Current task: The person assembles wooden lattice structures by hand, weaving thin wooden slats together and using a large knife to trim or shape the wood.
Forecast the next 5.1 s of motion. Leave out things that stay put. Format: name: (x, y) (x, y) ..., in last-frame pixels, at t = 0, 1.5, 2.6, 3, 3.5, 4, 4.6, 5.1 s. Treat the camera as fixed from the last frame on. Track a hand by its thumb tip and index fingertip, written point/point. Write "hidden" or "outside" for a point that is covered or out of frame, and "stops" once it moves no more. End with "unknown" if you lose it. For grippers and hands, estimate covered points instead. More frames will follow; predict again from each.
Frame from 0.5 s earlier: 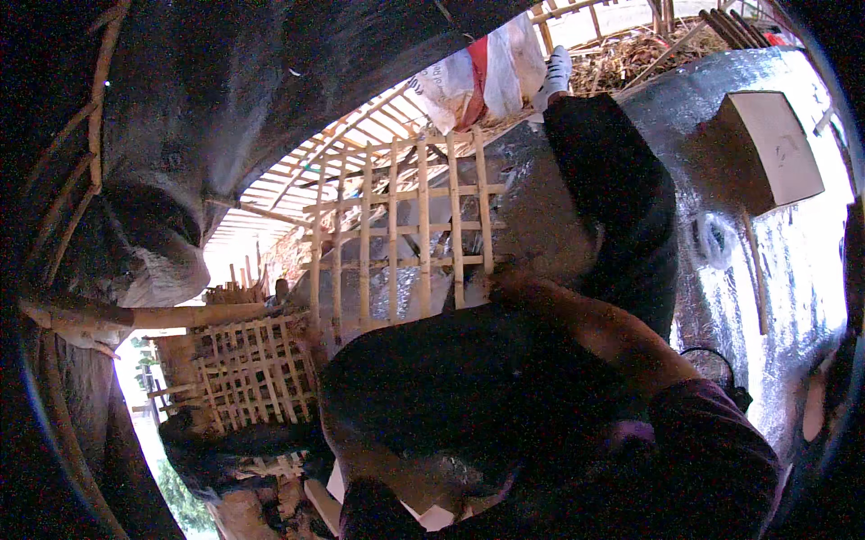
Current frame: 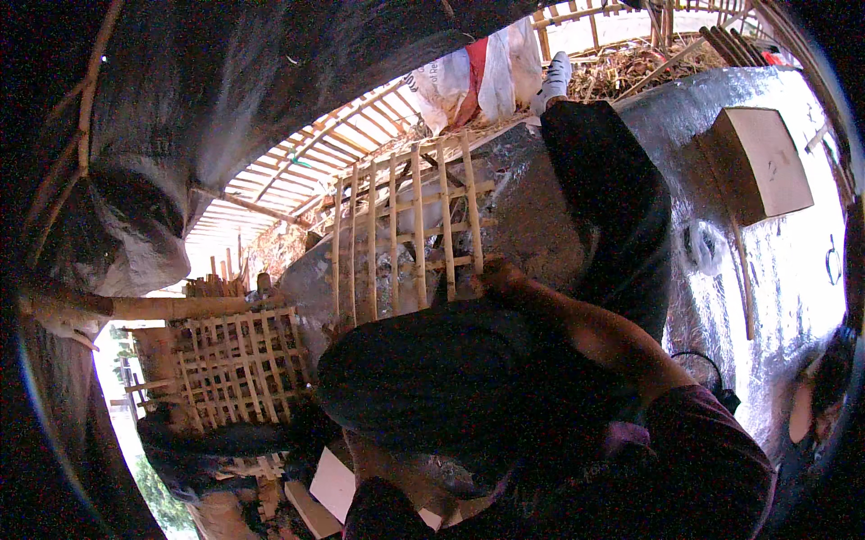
small clear plastic bag of nails: (701, 246) (701, 246) (729, 226) (643, 161) (544, 228) (538, 242) (540, 236) (543, 232)
left hand: (342, 395)/(341, 390) (345, 344)/(341, 342) (423, 251)/(420, 244) (424, 254)/(419, 247) (424, 254)/(419, 247) (520, 261)/(517, 239) (531, 263)/(519, 226) (532, 261)/(520, 225)
right hand: (477, 277)/(478, 276) (481, 288)/(476, 289) (729, 227)/(733, 234) (659, 167)/(664, 152) (535, 234)/(534, 223) (557, 231)/(547, 218) (562, 231)/(553, 215) (563, 222)/(555, 214)

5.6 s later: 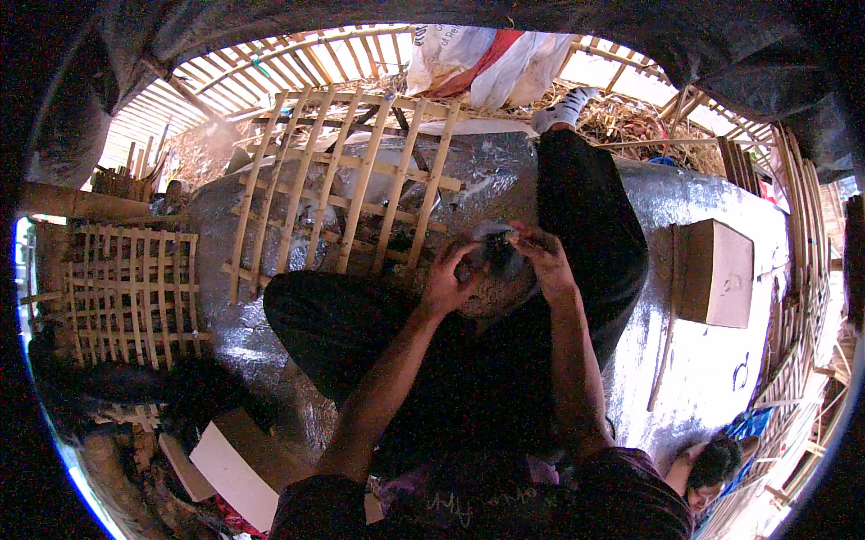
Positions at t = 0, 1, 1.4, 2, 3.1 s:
right hand: (517, 240)/(513, 233) (509, 262)/(513, 252) (508, 260)/(514, 251) (509, 262)/(512, 249) (525, 236)/(526, 228)

